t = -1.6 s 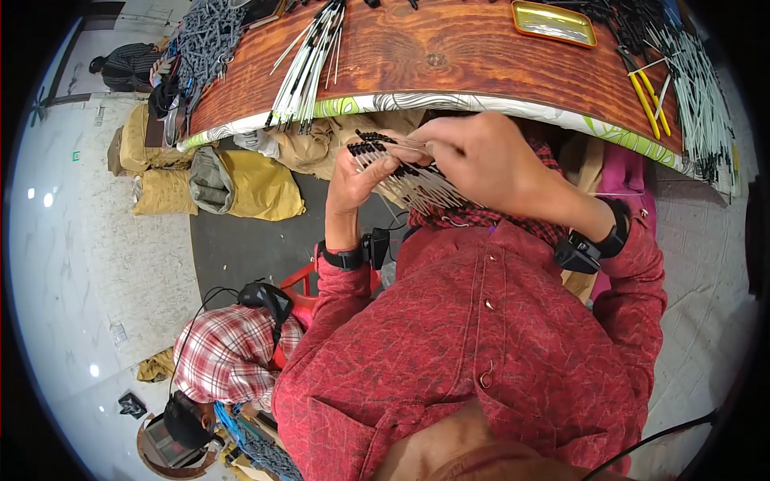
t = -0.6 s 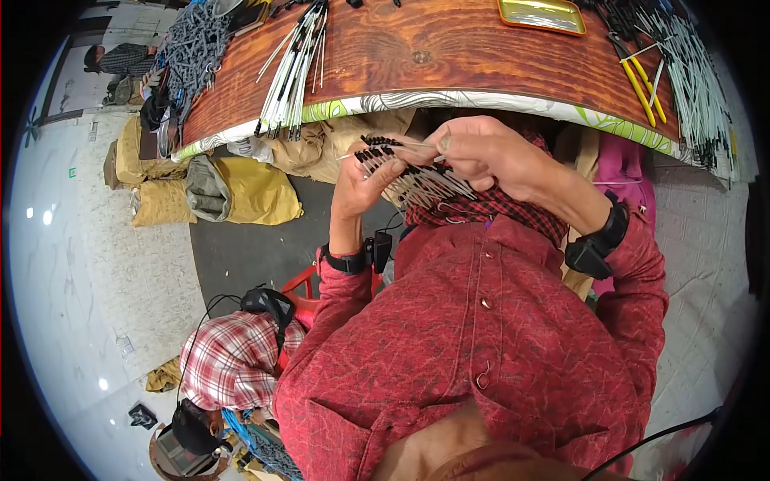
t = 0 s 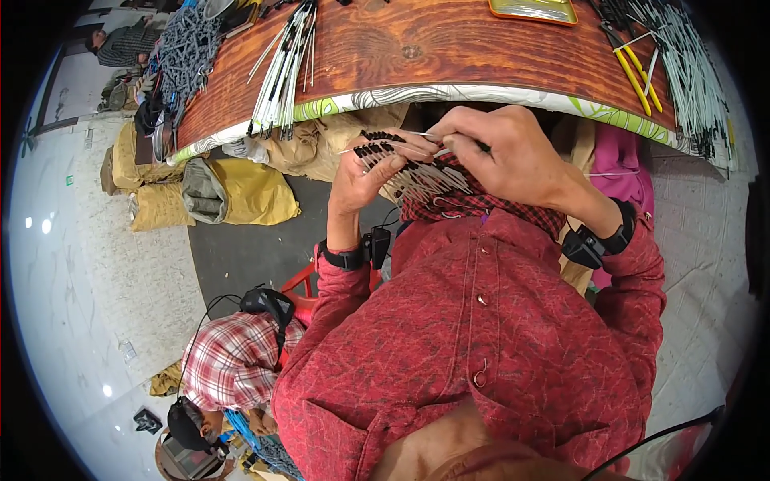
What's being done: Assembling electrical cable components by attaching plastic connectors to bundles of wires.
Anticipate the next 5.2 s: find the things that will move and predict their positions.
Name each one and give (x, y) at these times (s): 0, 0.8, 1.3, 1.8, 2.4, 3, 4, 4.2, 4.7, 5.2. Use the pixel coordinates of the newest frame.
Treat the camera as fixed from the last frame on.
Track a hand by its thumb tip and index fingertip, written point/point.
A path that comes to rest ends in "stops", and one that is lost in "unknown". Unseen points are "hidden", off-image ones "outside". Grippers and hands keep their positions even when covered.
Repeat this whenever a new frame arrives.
bundle of white rods with black connectors: (411, 171) (413, 169) (411, 169) (415, 170) (418, 170) (419, 164) (422, 162) stops
thin metal wire: (387, 143) (389, 142) (385, 142) (388, 141) (393, 143) (395, 139) (399, 135) stops
left hand: (405, 160)/(423, 158) (409, 159)/(426, 154) (407, 159)/(425, 156) (413, 159)/(427, 149) (413, 164)/(429, 158) (414, 158)/(432, 154) (422, 157)/(429, 143) (423, 154)/(431, 142) (425, 156)/(437, 152) (424, 150)/(438, 144)

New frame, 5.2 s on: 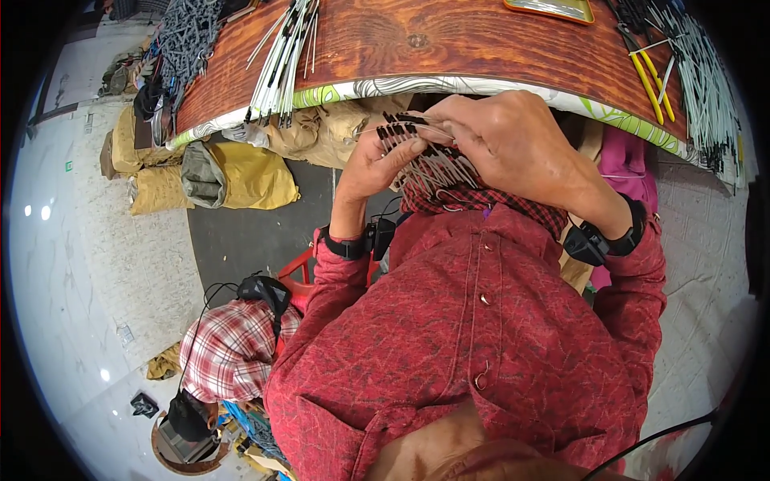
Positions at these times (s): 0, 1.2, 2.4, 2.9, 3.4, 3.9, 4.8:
bundle of white rods with black connectors: (427, 159) (429, 159) (419, 154) (421, 143) (439, 153) (450, 172) (460, 160)
thin metal wire: (403, 125) (407, 125) hidden hidden (430, 137) hidden hidden
right hand: (457, 128)/(444, 118) (457, 134)/(445, 123) (489, 89)/(489, 92) outside (514, 92)/(486, 83) (491, 153)/(424, 144) (599, 21)/(586, 12)

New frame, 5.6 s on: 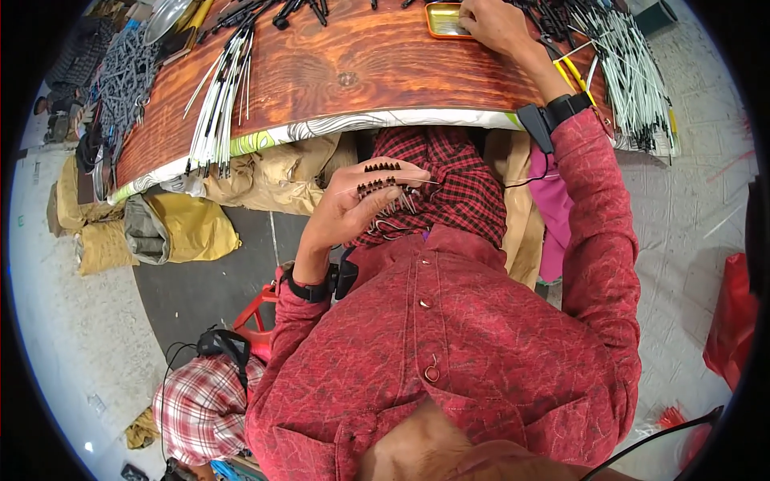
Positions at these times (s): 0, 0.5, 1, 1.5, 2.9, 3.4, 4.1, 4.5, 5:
thin metal wire: hidden hidden hidden (412, 167) (418, 181) (418, 176) (413, 173) (410, 173) (406, 174)
right hand: (463, 19)/(471, 17) (471, 11)/(475, 10) (473, 7)/(477, 8) (434, 162)/(415, 163) (443, 177)/(416, 166) (441, 175)/(415, 166) (431, 180)/(416, 166) (426, 172)/(413, 165) (424, 170)/(414, 164)

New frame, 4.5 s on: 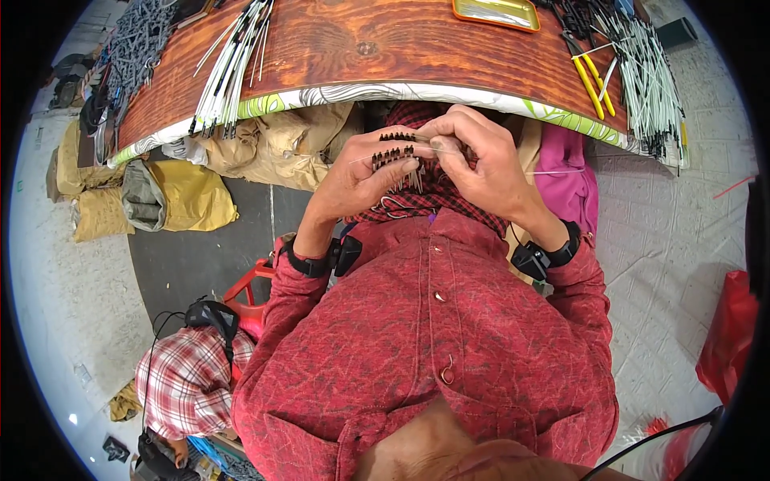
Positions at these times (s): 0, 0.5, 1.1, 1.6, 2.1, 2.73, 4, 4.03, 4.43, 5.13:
bundle of white rods with black connectors: (399, 161) (400, 164) (402, 164) (404, 165) (407, 168) (403, 167) (401, 162) (401, 159) (392, 161) (374, 161)
thin metal wire: (395, 155) (398, 158) (401, 161) (408, 161) (412, 164) (410, 160) (405, 156) (405, 153) hidden hidden
thin metal wire: (425, 143) (422, 143) (416, 144) (415, 143) (417, 146) (413, 146) (404, 139) (404, 136) (407, 130) hidden
left hand: (413, 167)/(430, 154) (416, 172)/(429, 160) (416, 174)/(427, 160) (419, 176)/(429, 160) (423, 178)/(435, 165) (420, 176)/(432, 164) (415, 172)/(420, 162) (413, 170)/(419, 160) (408, 161)/(423, 158) (350, 114)/(375, 108)
right hand: (441, 143)/(429, 136) (440, 141)/(430, 133) (431, 146)/(419, 134) (432, 146)/(422, 134) (433, 147)/(424, 137) (431, 149)/(401, 132) (415, 143)/(403, 132) (413, 139)/(401, 129) (437, 130)/(432, 125) (375, 158)/(359, 142)

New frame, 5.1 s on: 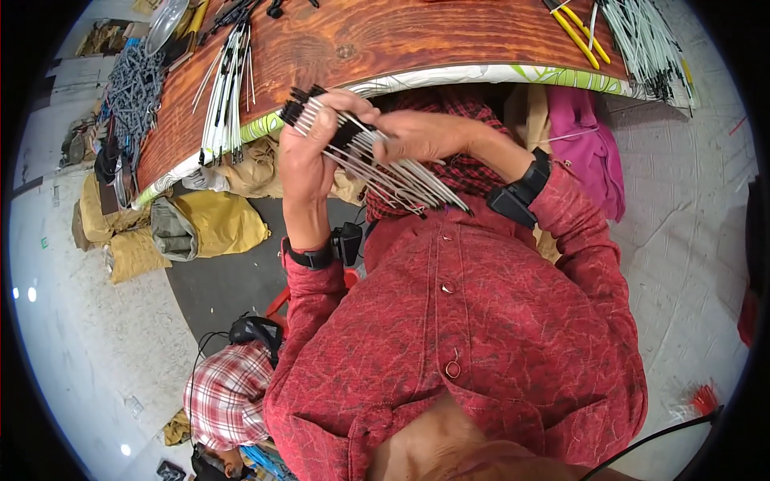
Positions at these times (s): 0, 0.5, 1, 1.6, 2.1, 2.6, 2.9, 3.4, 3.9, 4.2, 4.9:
bundle of white rods with black connectors: (367, 154) (370, 149) (369, 148) (367, 148) (345, 146) (339, 154) (333, 148) (325, 111) (382, 62) (375, 66) (370, 41)
left hand: (330, 115)/(355, 103) (328, 88)/(345, 71) (334, 88)/(290, 53) (335, 131)/(341, 91) (319, 112)/(346, 106) (270, 101)/(289, 94) (268, 105)/(292, 102) (293, 143)/(341, 136) (399, 94)/(410, 98) (406, 94)/(412, 100) (401, 68)/(402, 67)
right hand: (366, 151)/(355, 139) (358, 162)/(358, 169) (358, 162)/(362, 170) (356, 164)/(360, 170) (387, 150)/(372, 120) (393, 105)/(377, 113) (379, 128)/(363, 164) (393, 113)/(354, 155) (455, 27)/(416, 65) outside/(346, 28) outside

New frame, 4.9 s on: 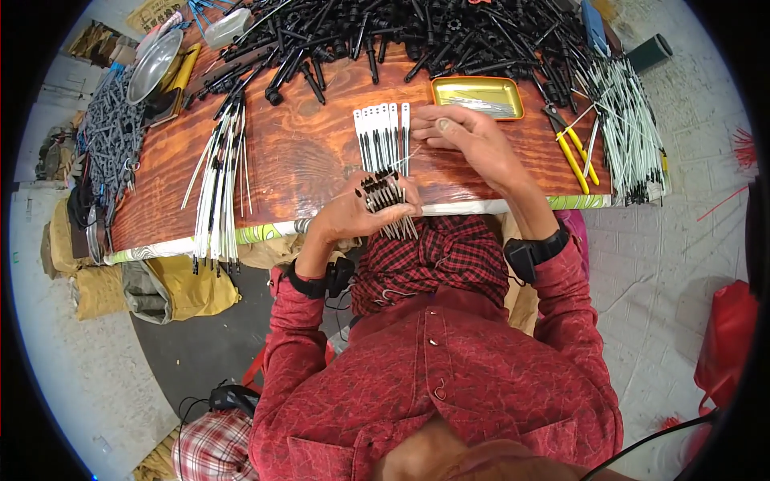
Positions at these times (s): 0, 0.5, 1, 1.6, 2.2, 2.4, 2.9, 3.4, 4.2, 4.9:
thin metal wire: (395, 165) (408, 165) (416, 170) (428, 175) stops
thin metal wire: hidden (371, 181) (379, 185) (382, 190) (384, 190) (384, 191) (385, 189) (387, 183) stops
thin metal wire: hidden hidden (480, 103) (422, 129) (414, 129) (414, 130) (408, 128) (405, 127) (391, 128) (389, 127)
right hand: (439, 118)/(421, 113) (476, 101)/(479, 94) (488, 96)/(492, 94) (435, 139)/(426, 129) (435, 134)/(424, 126) (434, 134)/(424, 126) (425, 129)/(416, 123) (419, 128)/(414, 124) (412, 127)/(399, 123) (405, 125)/(398, 124)

